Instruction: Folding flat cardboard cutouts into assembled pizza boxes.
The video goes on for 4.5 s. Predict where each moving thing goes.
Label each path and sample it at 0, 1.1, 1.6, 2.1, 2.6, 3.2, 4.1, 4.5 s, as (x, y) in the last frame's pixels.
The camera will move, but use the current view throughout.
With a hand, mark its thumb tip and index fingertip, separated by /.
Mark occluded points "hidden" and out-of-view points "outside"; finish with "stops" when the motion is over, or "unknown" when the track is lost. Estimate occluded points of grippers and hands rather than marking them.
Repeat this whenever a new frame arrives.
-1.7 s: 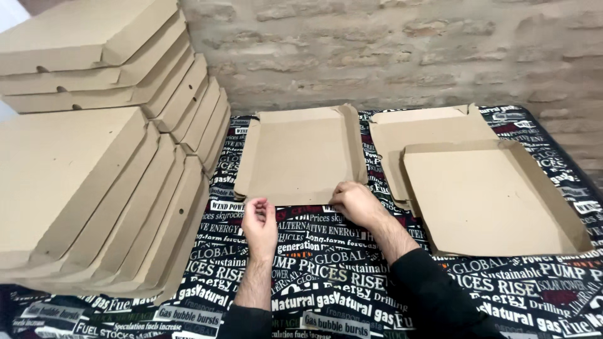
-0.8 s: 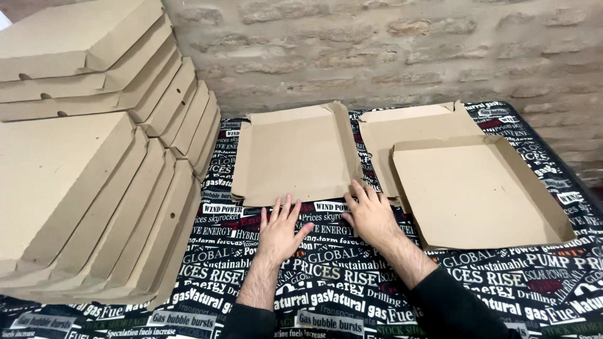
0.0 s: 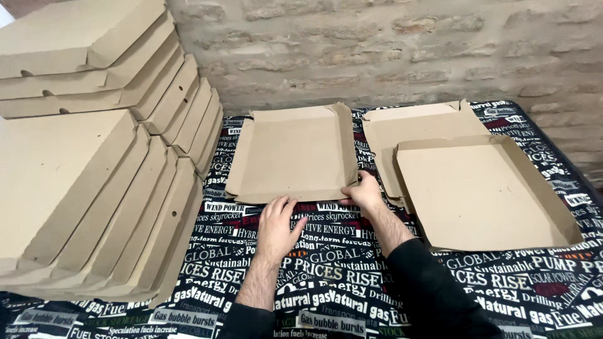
flattened cardboard pizza box base: (294, 154) (290, 168) stops
cardboard pizza box lid: (481, 193) (484, 199) (491, 157) (410, 142) (372, 150) (363, 190) (383, 155) (371, 156)
left hand: (307, 218)/(295, 201) (424, 230)/(413, 219) (418, 226)/(398, 201) (359, 220)/(354, 214) (316, 207)/(302, 190) (263, 194)/(285, 190) (355, 232)/(352, 229) (313, 205)/(301, 191)
right hand: (342, 189)/(355, 174) (564, 240)/(587, 237) (510, 223)/(521, 217) (418, 196)/(425, 189) (398, 207)/(398, 194) (428, 186)/(425, 189) (401, 195)/(405, 190) (403, 198)/(405, 193)

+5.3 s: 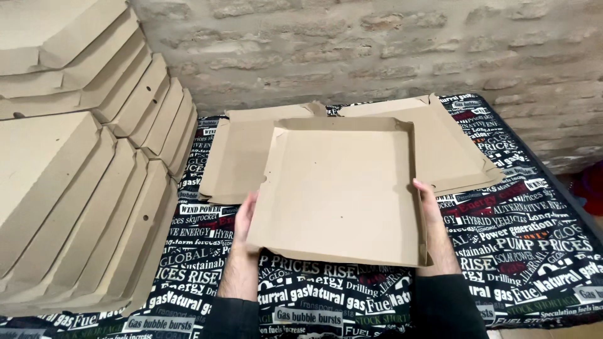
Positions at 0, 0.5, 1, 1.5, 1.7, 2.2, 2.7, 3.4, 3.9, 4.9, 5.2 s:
cardboard pizza box lid: (341, 190) (359, 138) (354, 141) (327, 150) (320, 155) (334, 170) (338, 181) (349, 142) (385, 136) (419, 148) (421, 149)
left hand: (256, 199)/(268, 188) (320, 225)/(307, 209) (327, 221)/(322, 218) (280, 200)/(277, 190) (272, 201)/(271, 190) (272, 208)/(268, 198) (242, 196)/(272, 194) (333, 223)/(325, 220) (326, 221)/(322, 216) (325, 224)/(323, 224) (326, 224)/(323, 225)
right hand: (415, 179)/(409, 181) (390, 184)/(396, 176) (375, 184)/(382, 177) (368, 191)/(370, 177) (358, 201)/(362, 176) (442, 171)/(412, 171) (407, 173)/(396, 173) (379, 183)/(386, 177) (416, 182)/(421, 177) (435, 180)/(436, 188) (408, 190)/(418, 191)

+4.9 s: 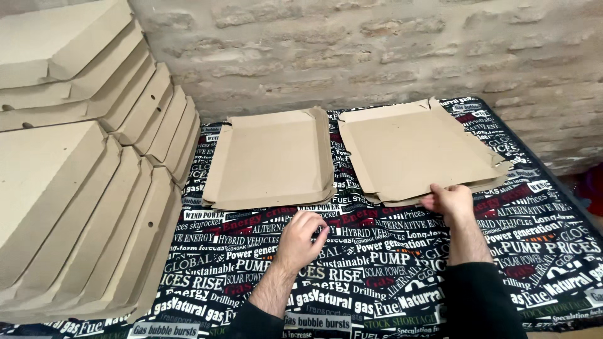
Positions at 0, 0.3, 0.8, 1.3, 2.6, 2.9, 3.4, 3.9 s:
cardboard pizza box lid: (40, 188) (40, 188) (40, 188) (40, 188) (266, 188) (314, 185) (306, 199) (301, 187)
left hand: (328, 227)/(325, 228) (328, 228)/(326, 228) (317, 263)/(317, 251) (43, 279)/outside (325, 280)/(325, 260) (222, 227)/(212, 207) (231, 239)/(221, 222) (216, 235)/(210, 214)
right hand: (437, 182)/(438, 190) (410, 192)/(420, 194) (372, 200)/(381, 203) (369, 204)/(375, 203) (343, 205)/(341, 193) (384, 201)/(376, 193) (368, 198)/(363, 198) (371, 189)/(371, 180)

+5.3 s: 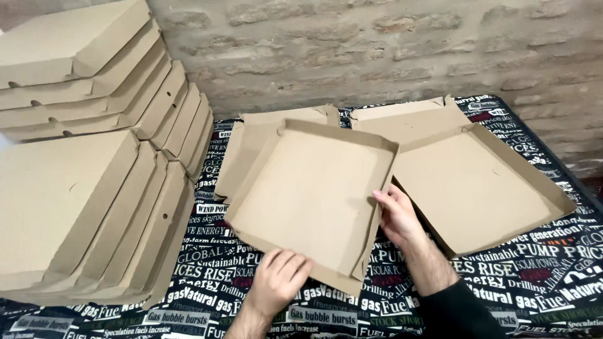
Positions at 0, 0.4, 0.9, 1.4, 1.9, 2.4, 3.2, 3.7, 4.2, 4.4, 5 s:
cardboard pizza box base: (316, 202) (333, 173) (337, 177) (361, 170) (355, 170) (335, 162) (366, 260) (321, 159) (332, 166) (334, 164) (323, 157)
left hand: (311, 265)/(312, 263) (273, 214)/(250, 207) (269, 214)/(257, 212) (314, 235)/(304, 230) (319, 241)/(314, 239) (280, 215)/(270, 203) (266, 214)/(264, 207) (302, 240)/(297, 239) (320, 243)/(315, 235) (319, 244)/(316, 238) (276, 216)/(265, 206)
right hand: (373, 193)/(370, 186) (388, 190)/(387, 183) (419, 186)/(376, 176) (387, 190)/(389, 178) (384, 190)/(387, 186) (416, 202)/(381, 170) (414, 181)/(391, 177) (380, 191)/(379, 184) (361, 197)/(369, 190) (363, 195)/(371, 189) (365, 199)/(373, 183)

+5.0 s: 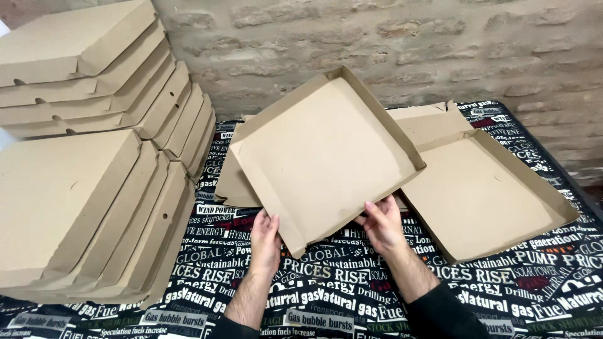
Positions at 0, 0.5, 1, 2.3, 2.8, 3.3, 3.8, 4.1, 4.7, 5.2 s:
cardboard pizza box base: (325, 158) (338, 194) (343, 153) (316, 162) (336, 200) (334, 157) (334, 157) (341, 156) (289, 154) (273, 154)
left hand: (276, 216)/(266, 206) (274, 224)/(269, 210) (299, 231)/(295, 228) (279, 221)/(270, 208) (266, 213)/(274, 201) (324, 248)/(311, 238) (321, 247)/(320, 241) (312, 244)/(305, 242) (313, 245)/(302, 258) (305, 244)/(296, 258)
right hand: (366, 201)/(374, 185) (427, 181)/(408, 188) (379, 195)/(386, 183) (362, 215)/(354, 187) (430, 181)/(408, 179) (360, 208)/(367, 189) (357, 205)/(367, 190) (364, 199)/(374, 189) (287, 190)/(279, 197) (269, 188)/(254, 196)

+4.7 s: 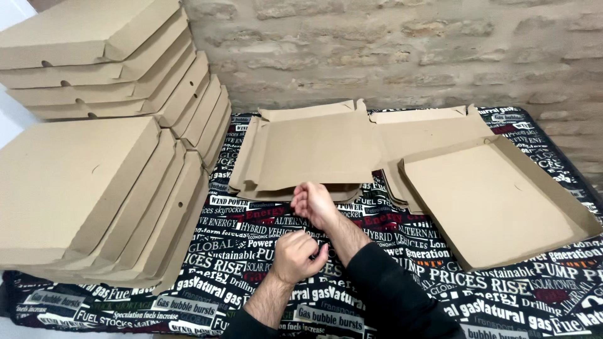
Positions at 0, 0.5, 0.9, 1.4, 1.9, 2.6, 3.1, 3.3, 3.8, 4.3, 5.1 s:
cardboard pizza box lid: (497, 201) (497, 201) (497, 201) (497, 201) (497, 201) (482, 200) (497, 175) (464, 145) (394, 149) (391, 146) (380, 179)
cardboard pizza box base: (313, 148) (297, 147) (295, 153) (305, 150) stops
left hand: (325, 242)/(314, 254) (317, 240)/(308, 254) (319, 239)/(308, 255) (317, 237)/(307, 253) (328, 248)/(320, 260) (435, 244)/(422, 224) (423, 231)/(403, 200) (395, 217)/(378, 186) (346, 219)/(342, 216) (343, 220)/(333, 215) (294, 199)/(293, 185)
right hand: (301, 185)/(292, 191) (283, 182)/(267, 189) (301, 197)/(307, 192) (314, 197)/(313, 196) (405, 225)/(405, 213) (554, 242)/(572, 243) (567, 221)/(585, 221) (493, 202)/(500, 194) (406, 191)/(413, 187) (406, 191)/(412, 186) (481, 184)/(435, 174)

